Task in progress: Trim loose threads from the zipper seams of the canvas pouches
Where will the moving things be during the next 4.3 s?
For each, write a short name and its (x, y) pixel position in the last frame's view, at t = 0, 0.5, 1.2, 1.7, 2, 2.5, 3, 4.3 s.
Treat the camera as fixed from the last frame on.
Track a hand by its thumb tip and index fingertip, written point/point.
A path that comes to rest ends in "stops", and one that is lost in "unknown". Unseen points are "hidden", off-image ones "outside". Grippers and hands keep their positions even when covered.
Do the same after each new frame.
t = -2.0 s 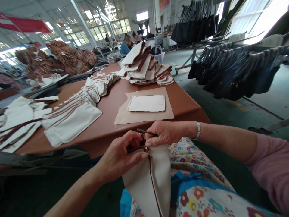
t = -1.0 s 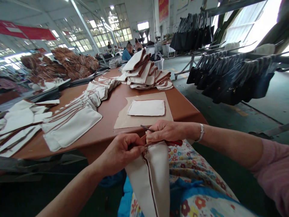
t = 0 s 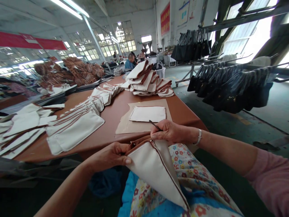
cream canvas pouch with brown trim: (156, 169) (132, 185) (152, 166) (154, 168) (155, 169) (159, 169) (160, 171) (162, 171)
thin metal tool with red handle: (159, 129) (143, 135) (158, 126) (157, 136) (154, 141) (163, 142) (161, 140) (167, 145)
left hand: (135, 160)/(132, 163) (143, 143)/(144, 151) (143, 153)/(144, 154) (149, 149)/(149, 154) (151, 148)/(154, 154) (155, 155)/(153, 156) (153, 154)/(152, 156) (148, 151)/(148, 155)
right hand: (152, 138)/(154, 141) (141, 153)/(137, 143) (154, 138)/(149, 133) (153, 149)/(153, 148) (155, 146)/(155, 148) (156, 148)/(154, 148) (153, 152)/(155, 149) (159, 155)/(157, 155)

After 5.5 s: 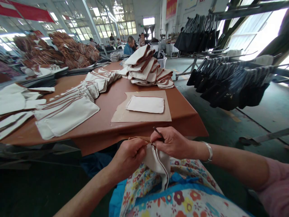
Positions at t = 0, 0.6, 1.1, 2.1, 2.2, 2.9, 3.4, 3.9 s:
cream canvas pouch with brown trim: (158, 162) (156, 164) (157, 163) (158, 159) (160, 158) (158, 155) (128, 124) (135, 42)
thin metal tool with red handle: (160, 135) hidden hidden (159, 127) (159, 129) (162, 125) (153, 85) (149, 65)
left hand: (146, 148)/(150, 153) (150, 147)/(146, 155) (154, 144)/(154, 148) (152, 140)/(150, 146) (153, 140)/(149, 146) (154, 134)/(149, 144) unknown
right hand: (156, 143)/(155, 146) (157, 151)/(159, 152) (156, 150)/(157, 150) (153, 137)/(159, 141) (154, 143)/(158, 144) (151, 134)/(154, 138) (132, 132)/(133, 131) (142, 56)/(143, 61)

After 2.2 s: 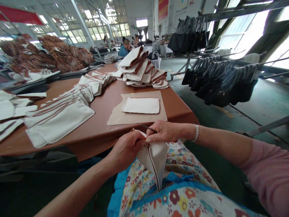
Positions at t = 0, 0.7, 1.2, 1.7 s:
cream canvas pouch with brown trim: (154, 159) (151, 155) (121, 126) (127, 44)
thin metal tool with red handle: (152, 130) (155, 126) (146, 87) (142, 67)
left hand: (147, 141)/(143, 147) (146, 134)/(143, 145) unknown
right hand: (147, 144)/(152, 144) (144, 135)/(148, 138) (126, 134)/(128, 133) (134, 58)/(135, 63)

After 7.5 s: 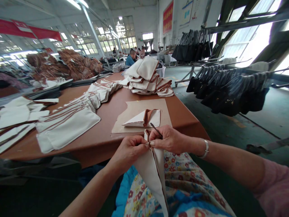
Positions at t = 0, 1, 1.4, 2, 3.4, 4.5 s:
cream canvas pouch with brown trim: (153, 171) (152, 180) (154, 173) (154, 174) (143, 168) (157, 172)
thin metal tool with red handle: (159, 133) (160, 136) (160, 137) (164, 135) (153, 131) (155, 134)
left hand: (151, 146)/(147, 150) (153, 151)/(148, 159) (152, 151)/(148, 158) unknown
right hand: (151, 145)/(152, 146) (159, 157)/(154, 155) (154, 153)/(158, 155) (155, 149)/(161, 149) (146, 146)/(148, 143) (156, 143)/(155, 145)

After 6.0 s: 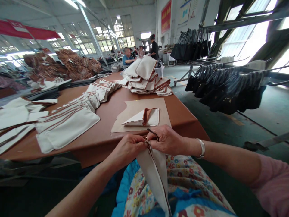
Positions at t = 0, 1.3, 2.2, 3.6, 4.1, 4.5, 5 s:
cream canvas pouch with brown trim: (154, 171) (156, 173) (158, 173) (159, 166) (137, 146) (125, 66) (140, 68)
thin metal tool with red handle: (155, 134) (160, 137) (167, 140) (162, 130) (141, 136) (146, 69) (158, 105)
left hand: (149, 146)/(148, 153) (151, 146)/(147, 153) (145, 148)/(148, 145) (148, 141)/(144, 150) unknown
right hand: (152, 142)/(150, 145) (153, 146)/(158, 148) (152, 144)/(149, 146) (152, 134)/(150, 134) (140, 149)/(140, 146) (135, 63)/(137, 66) (152, 104)/(151, 105)

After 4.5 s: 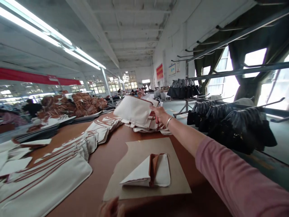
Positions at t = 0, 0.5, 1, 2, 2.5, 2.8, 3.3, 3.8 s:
cream canvas pouch with brown trim: (134, 111) (149, 112) stops
cream canvas pouch with brown trim: (148, 172) (149, 171) (144, 208) outside hidden hidden hidden hidden
thin metal tool with red handle: (157, 116) (172, 154) (169, 159) outside outside outside outside outside
right hand: (146, 112)/(148, 114) (163, 153)/(163, 154) (160, 165)/(158, 159) outside outside outside outside outside

